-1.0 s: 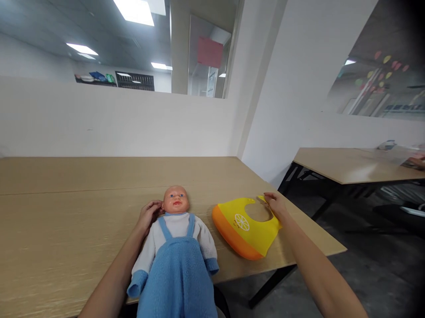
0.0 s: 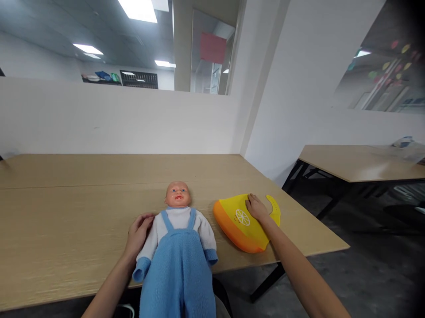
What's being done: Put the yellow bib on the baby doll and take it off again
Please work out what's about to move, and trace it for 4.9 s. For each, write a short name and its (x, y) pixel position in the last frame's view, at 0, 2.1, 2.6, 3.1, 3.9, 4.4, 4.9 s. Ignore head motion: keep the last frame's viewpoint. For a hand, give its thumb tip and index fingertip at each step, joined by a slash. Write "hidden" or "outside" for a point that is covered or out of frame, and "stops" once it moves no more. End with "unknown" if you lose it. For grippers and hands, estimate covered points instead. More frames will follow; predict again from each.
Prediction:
baby doll in blue overalls: (178, 247) (180, 246) (185, 223) (184, 203) (182, 193) stops
right hand: (247, 200)/(247, 196) (191, 182)/(175, 189) (195, 173)/(180, 178) (193, 164)/(180, 168) (190, 159)/(177, 163) stops

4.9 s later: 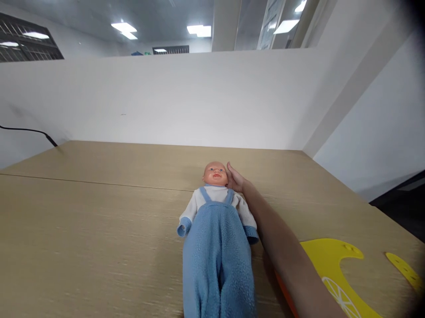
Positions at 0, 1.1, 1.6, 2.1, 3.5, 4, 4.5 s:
baby doll in blue overalls: (216, 225) (216, 233) (217, 256) hidden hidden hidden outside
left hand: (225, 166)/(224, 165) (189, 287)/(194, 278) outside outside outside outside outside
right hand: (228, 163)/(213, 170) (227, 165)/(217, 171) (232, 180)/(224, 186) (266, 237)/(255, 238) outside outside outside

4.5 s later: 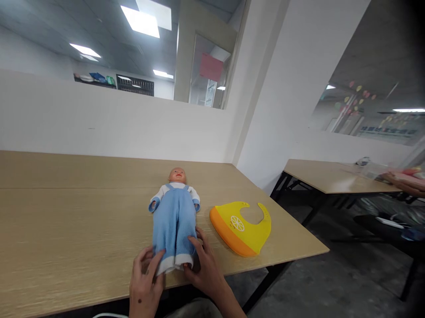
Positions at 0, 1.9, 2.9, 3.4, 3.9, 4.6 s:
yellow and orange bib: (239, 227) (238, 227) (201, 212) (187, 221) (180, 195) (175, 195)
baby doll in blue overalls: (175, 213) (174, 201) stops
left hand: (158, 265)/(165, 251) (151, 265)/(150, 248) (142, 210)/(156, 214) (134, 240)/(148, 235) (163, 168)/(163, 167) (167, 178)/(165, 179)
right hand: (187, 265)/(188, 238) (259, 204)/(259, 207) (236, 139)/(227, 138) (221, 153)/(211, 145) (201, 150)/(203, 154) (192, 176)/(193, 177)

